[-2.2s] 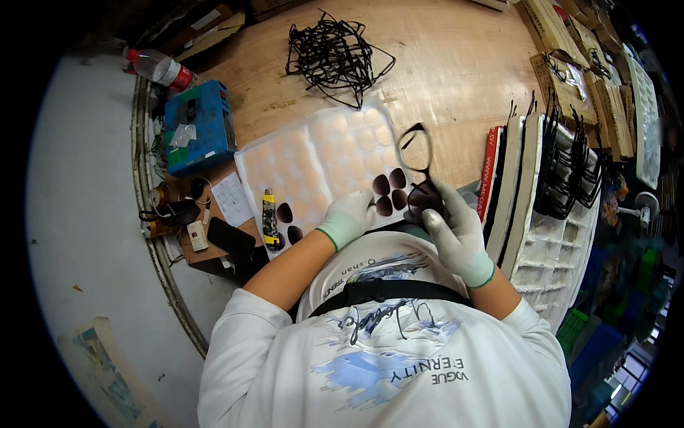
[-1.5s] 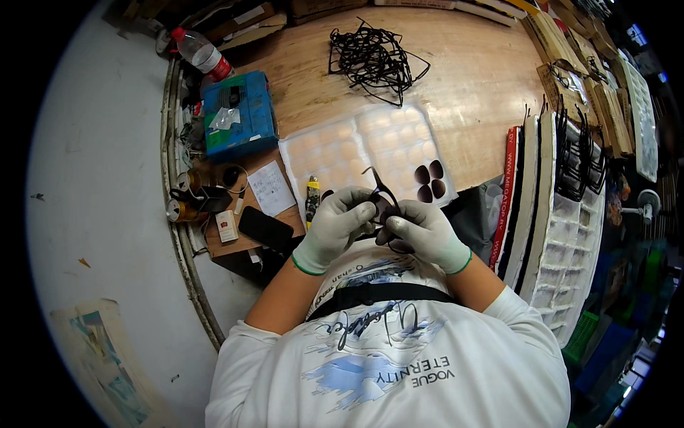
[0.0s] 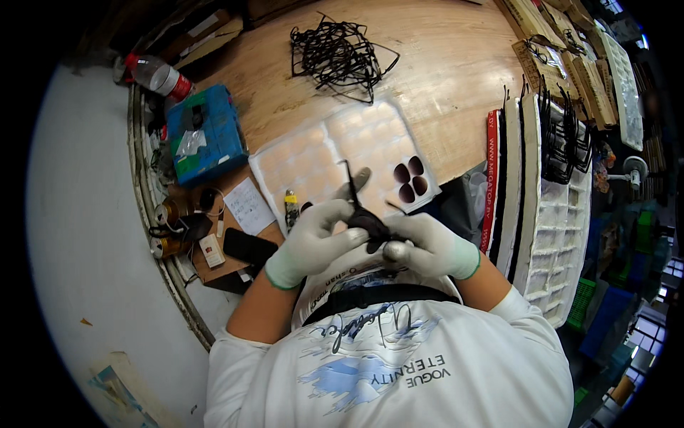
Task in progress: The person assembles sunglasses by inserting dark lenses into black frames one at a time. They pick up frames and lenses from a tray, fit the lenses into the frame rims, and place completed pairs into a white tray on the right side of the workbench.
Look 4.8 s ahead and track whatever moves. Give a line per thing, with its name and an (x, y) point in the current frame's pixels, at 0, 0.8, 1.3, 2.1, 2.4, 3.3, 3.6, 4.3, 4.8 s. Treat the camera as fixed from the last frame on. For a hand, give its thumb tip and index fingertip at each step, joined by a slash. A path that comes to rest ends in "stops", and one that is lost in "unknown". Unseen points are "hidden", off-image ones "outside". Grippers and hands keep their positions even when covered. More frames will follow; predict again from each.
black sunglasses frame: (369, 223) (444, 139) stops
black sunglasses frame: hidden (327, 69) (287, 149) (261, 294) (286, 256) (316, 260) (323, 262) (379, 245) (464, 172)
dark lens: (307, 207) (307, 207) (307, 207) (312, 208) (342, 240) (314, 256) (323, 261) (387, 245) (481, 186)
left hand: (360, 237)/(363, 230) (340, 70)/(318, 66) (296, 158)/(295, 142) (263, 302)/(266, 288) (286, 273)/(291, 263) (313, 266)/(325, 260) (318, 274)/(330, 270) (375, 267)/(370, 261) (399, 186)/(386, 175)
right hand: (387, 250)/(374, 236) (436, 156)/(438, 143) (336, 207)/(331, 197) (319, 211)/(314, 200) (349, 240)/(346, 212) (328, 247)/(329, 254) (336, 257)/(344, 265) (392, 260)/(396, 230) (481, 207)/(474, 179)

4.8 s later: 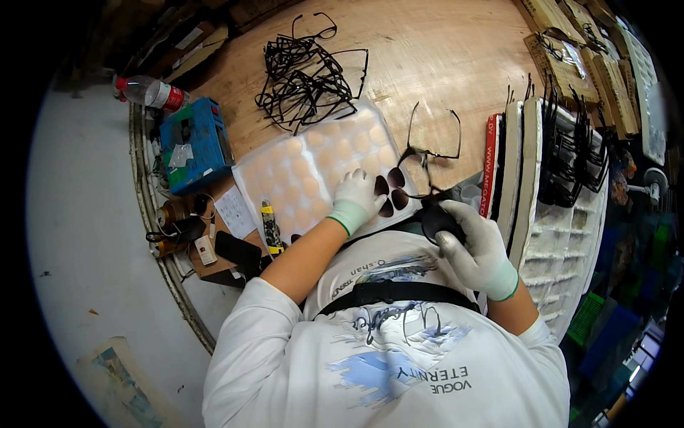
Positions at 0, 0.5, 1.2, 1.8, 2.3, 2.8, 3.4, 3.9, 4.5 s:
black sunglasses frame: (427, 198) (407, 198) (283, 270) (282, 287) (282, 278) (281, 282) (362, 203) (433, 148) (432, 140)
black sunglasses frame: hidden hidden hidden hidden hidden hidden hidden (350, 65) (234, 171)
dark lens: (436, 221) (407, 222) hidden hidden hidden hidden hidden hidden hidden
dark lens: (381, 186) (363, 203) (291, 259) (297, 281) (296, 270) (294, 273) (366, 208) hidden hidden
left hand: (382, 196)/(369, 183) (353, 203)/(351, 197) (281, 269)/(290, 258) (284, 297)/(288, 290) (282, 285)/(291, 278) (287, 288)/(292, 278) (348, 222)/(351, 206) (377, 84)/(359, 78) (256, 196)/(241, 207)
right hand: (444, 239)/(440, 206) (402, 229)/(409, 177) (302, 275)/(297, 271) (307, 299)/(308, 291) (301, 286)/(303, 281) (299, 290)/(303, 284) (383, 220)/(378, 207) (427, 165)/(427, 151) (346, 214)/(337, 200)

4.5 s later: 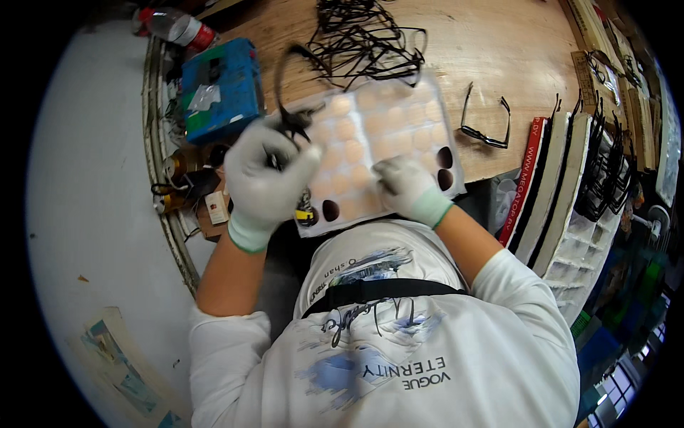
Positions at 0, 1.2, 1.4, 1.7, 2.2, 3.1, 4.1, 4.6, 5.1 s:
black sunglasses frame: (291, 118) (322, 228) (324, 228) (325, 236) (333, 246) (422, 260) (409, 225) (352, 265) (356, 274)
dark lens: (330, 211) (324, 245) (323, 231) (321, 236) (331, 249) (433, 273) hidden hidden hidden
dark lens: (428, 185) (428, 185) (428, 185) (428, 185) (428, 185) (428, 185) (399, 231) (350, 268) (355, 278)
left hand: (315, 153)/(294, 163) (322, 250)/(326, 239) (317, 245)/(326, 238) (317, 248)/(333, 245) (319, 256)/(328, 259) (412, 205)/(410, 198) (384, 234)/(387, 213) (339, 275)/(349, 263) (342, 288)/(353, 280)
right hand: (387, 187)/(379, 171) (342, 241)/(339, 229) (339, 224)/(338, 209) (337, 234)/(338, 240) (343, 250)/(350, 254) (440, 281)/(446, 272) (406, 249)/(399, 240) (359, 283)/(351, 275) (364, 292)/(361, 281)

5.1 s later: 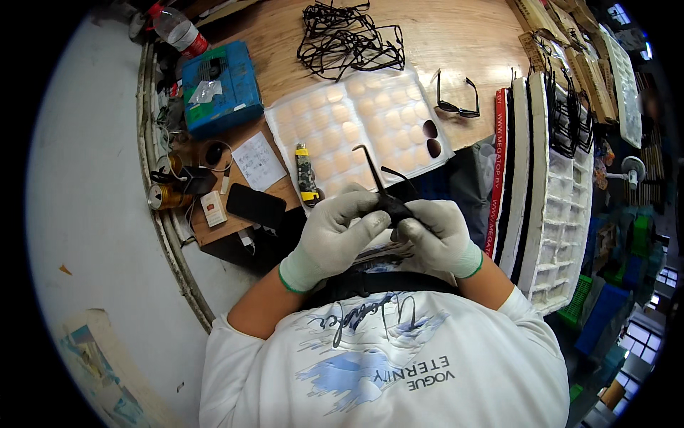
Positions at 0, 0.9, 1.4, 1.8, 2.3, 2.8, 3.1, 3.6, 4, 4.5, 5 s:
black sunglasses frame: (457, 104) (457, 104) (458, 109) (476, 103) (582, 162) (579, 159) hidden hidden hidden hidden hidden
black sunglasses frame: (457, 102) (457, 102) (458, 108) (477, 103) (582, 162) (579, 158) hidden hidden hidden hidden hidden
black sunglasses frame: (390, 205) (407, 185) (459, 111) (471, 106) (578, 164) (577, 161) hidden hidden hidden hidden hidden
black sunglasses frame: hidden hidden hidden hidden hidden hidden (368, 65) (358, 67) (244, 206) (285, 252) (237, 219)
yellow and black utility knife: (306, 175) (306, 175) (306, 175) (306, 175) (306, 175) (306, 175) (306, 175) (306, 175) (306, 176) (329, 151) (334, 150)
dark lens: (391, 207) (409, 192) hidden hidden hidden hidden hidden hidden hidden hidden hidden
left hand: (382, 216)/(389, 212) (399, 199)/(405, 184) (382, 193)/(375, 179) (398, 171)/(394, 163) (452, 157)/(447, 149) (424, 84)/(412, 74) (375, 59)/(357, 63) (345, 69)/(353, 63) (230, 209)/(220, 194) (287, 267)/(293, 253) (241, 244)/(249, 215)
right hand: (400, 225)/(393, 218) (410, 206)/(400, 187) (453, 125)/(453, 110) (476, 123)/(472, 110) (578, 173)/(577, 160) (577, 177)/(574, 158) (583, 180)/(584, 160) (474, 143)/(464, 127) (315, 181)/(303, 180) (341, 159)/(340, 142) (307, 185)/(315, 170)

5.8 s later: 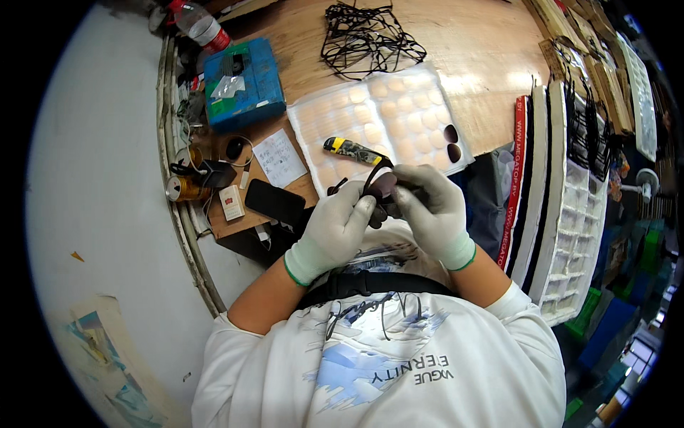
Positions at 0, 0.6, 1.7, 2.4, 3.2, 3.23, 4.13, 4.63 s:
black sunglasses frame: (374, 187) (390, 210) (517, 173) (514, 143) (387, 195) (387, 195) (460, 136) (483, 126)
dark lens: (384, 187) (389, 206) (505, 195) (506, 170) hidden hidden hidden hidden
dark lens: (451, 134) (451, 134) (448, 133) (451, 155) (386, 199) (386, 199) (452, 147) hidden
left hand: (369, 202)/(378, 195) (379, 222)/(385, 221) (448, 138)/(442, 125) (445, 152)/(442, 143) (379, 206)/(381, 205) (378, 207)/(380, 206) (451, 146)/(448, 145) (409, 40)/(378, 41)
right hand: (395, 193)/(394, 173) (404, 212)/(402, 215) (515, 207)/(514, 211) (506, 181)/(501, 136) (399, 220)/(390, 217) (398, 220)/(390, 217) (462, 168)/(453, 161) (478, 142)/(474, 134)

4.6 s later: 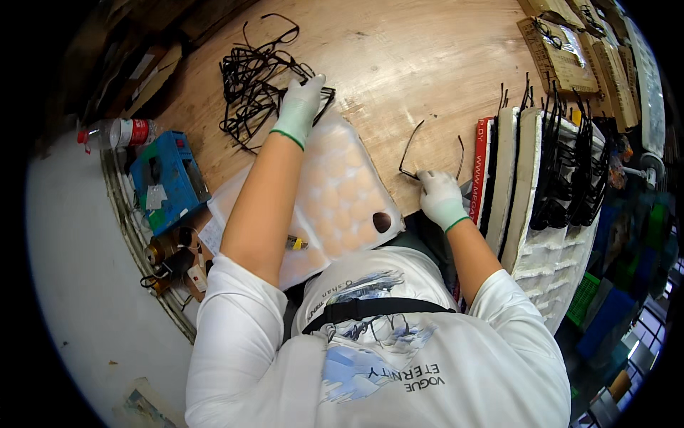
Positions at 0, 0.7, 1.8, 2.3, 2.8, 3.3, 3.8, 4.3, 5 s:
black sunglasses frame: (312, 94) (213, 313) (271, 300) (233, 311) (264, 302) (280, 323) (286, 336) (277, 333) (277, 347)
empty black glasses frame: hidden (290, 223) (290, 223) (281, 197) hidden hidden hidden hidden hidden
dark lens: hidden (273, 270) (278, 302) (242, 318) (268, 302) (283, 320) (287, 333) (280, 335) (279, 347)
left hand: (320, 77)/(291, 81) (224, 326)/(192, 301) (265, 313)/(272, 300) (237, 329)/(243, 318) (262, 318)/(271, 306) (277, 337)/(284, 324) (275, 352)/(288, 340) (270, 347)/(272, 340) (270, 350)/(277, 346)
right hand: (425, 187)/(421, 175) (280, 275)/(275, 267) (287, 294)/(286, 285) (298, 214)/(307, 208) (283, 304)/(273, 281) (286, 325)/(288, 320) (297, 345)/(298, 337) (289, 340)/(293, 334) (285, 361)/(298, 360)

